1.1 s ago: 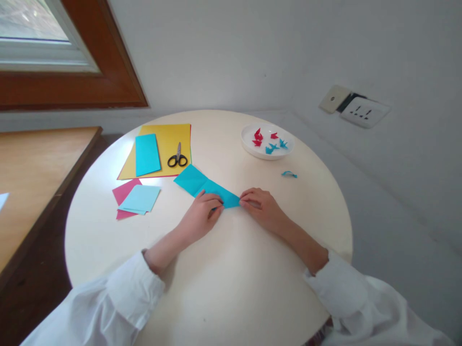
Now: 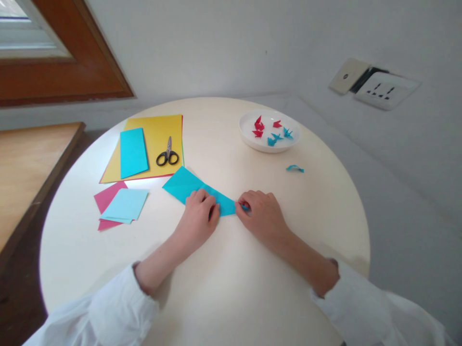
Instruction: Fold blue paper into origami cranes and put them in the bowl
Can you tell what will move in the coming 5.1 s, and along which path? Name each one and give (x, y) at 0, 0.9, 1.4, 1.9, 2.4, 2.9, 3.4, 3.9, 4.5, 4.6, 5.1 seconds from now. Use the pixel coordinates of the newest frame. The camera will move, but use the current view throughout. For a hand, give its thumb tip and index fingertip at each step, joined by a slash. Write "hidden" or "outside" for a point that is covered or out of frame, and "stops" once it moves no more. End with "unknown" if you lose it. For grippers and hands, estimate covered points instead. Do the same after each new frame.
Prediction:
left hand: (217, 204)/(215, 214) (216, 206)/(226, 200) stops

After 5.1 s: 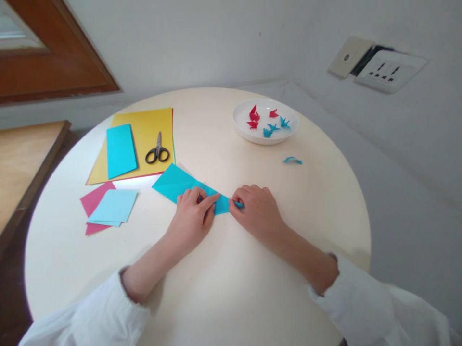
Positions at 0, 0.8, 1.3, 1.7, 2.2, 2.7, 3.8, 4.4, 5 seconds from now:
left hand: (211, 205)/(220, 196) (211, 204)/(218, 196) (212, 204)/(218, 196) (211, 204)/(218, 196) (212, 204)/(217, 196) (211, 204)/(218, 196) (210, 205)/(217, 197) (209, 205)/(217, 196) (216, 213)/(226, 206)
right hand: (235, 199)/(236, 205) (237, 201)/(241, 207) (239, 203)/(244, 205) (245, 196)/(246, 196) (253, 197)/(247, 196) (242, 200)/(242, 199) (241, 201)/(243, 205) (238, 200)/(240, 205) (238, 200)/(240, 207)

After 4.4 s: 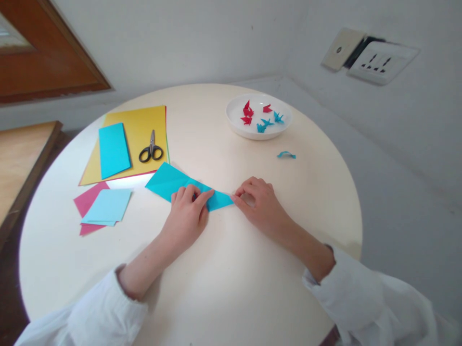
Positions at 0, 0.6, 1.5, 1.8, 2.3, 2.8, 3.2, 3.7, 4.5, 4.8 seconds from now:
creased blue paper strip: (186, 185) (189, 189) (186, 193) stops
left hand: (205, 202)/(212, 192) (211, 210)/(221, 202) (220, 222)/(226, 203) (219, 222)/(229, 203) (219, 222)/(230, 204) (220, 221)/(230, 202) (221, 222)/(230, 203) (216, 225)/(224, 204) (197, 235)/(201, 212) (197, 235)/(201, 214)
right hand: (234, 196)/(236, 201) (234, 196)/(235, 203) (236, 194)/(237, 201) (234, 194)/(236, 200) (234, 194)/(237, 199) (238, 194)/(237, 195) (248, 210)/(233, 203) (241, 216)/(230, 202) (218, 227)/(208, 208) (220, 227)/(210, 211)

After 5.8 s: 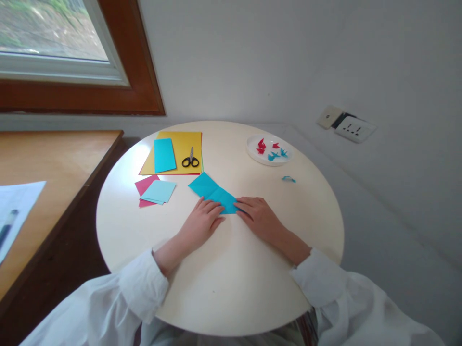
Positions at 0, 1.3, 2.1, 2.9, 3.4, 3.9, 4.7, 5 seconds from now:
creased blue paper strip: (216, 194) (218, 193) (217, 192) (217, 190) (217, 190) (220, 192) (222, 189) (224, 185)
left hand: (224, 218)/(226, 212) (225, 211)/(227, 209) (225, 211)/(225, 211) (224, 208)/(227, 206) (213, 206)/(229, 202) (224, 212)/(229, 203) (225, 205)/(229, 191) (216, 187)/(217, 198)
right hand: (239, 211)/(233, 205) (234, 212)/(232, 210) (242, 211)/(233, 211) (235, 208)/(232, 206) (233, 207)/(231, 204) (242, 211)/(243, 196) (237, 196)/(238, 202) (245, 180)/(241, 183)

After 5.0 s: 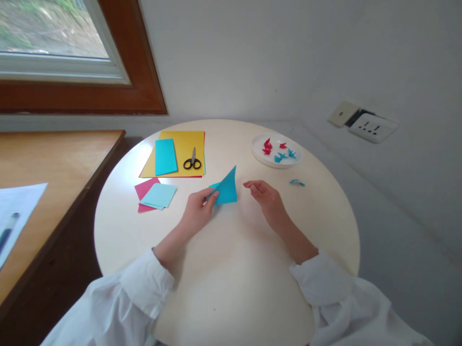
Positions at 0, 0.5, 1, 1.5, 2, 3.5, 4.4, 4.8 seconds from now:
creased blue paper strip: (226, 190) (231, 198) (233, 193) (234, 199) (228, 194) (227, 193) (227, 196) (226, 187)
left hand: (218, 192)/(218, 204) (225, 196)/(225, 208) (222, 195)/(222, 199) (216, 192)/(222, 187) (222, 198)/(220, 195) (225, 201)/(223, 199) (224, 201)/(225, 200) (225, 200)/(225, 197)
right hand: (249, 185)/(245, 188) (233, 192)/(237, 198) (238, 191)/(238, 193) (245, 194)/(236, 197) (242, 197)/(240, 183) (233, 202)/(234, 194) (233, 199)/(235, 196) (234, 197)/(236, 197)

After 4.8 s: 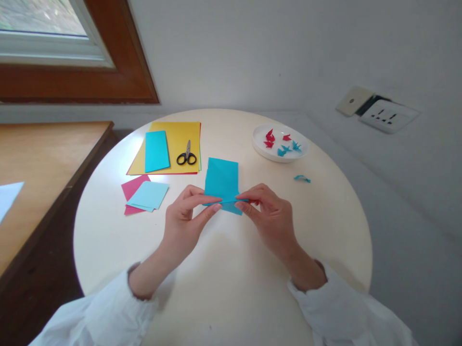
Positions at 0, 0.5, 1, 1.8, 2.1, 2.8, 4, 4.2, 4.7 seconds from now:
creased blue paper strip: (223, 189) (229, 204) (229, 208) stops
left hand: (222, 205)/(222, 201) (220, 205)/(223, 204) (222, 205)/(224, 205) (224, 205)/(225, 207) (224, 206)/(225, 206) (226, 208)/(228, 211) (214, 199)/(226, 208) (227, 207)/(227, 208) (228, 209)/(229, 210)

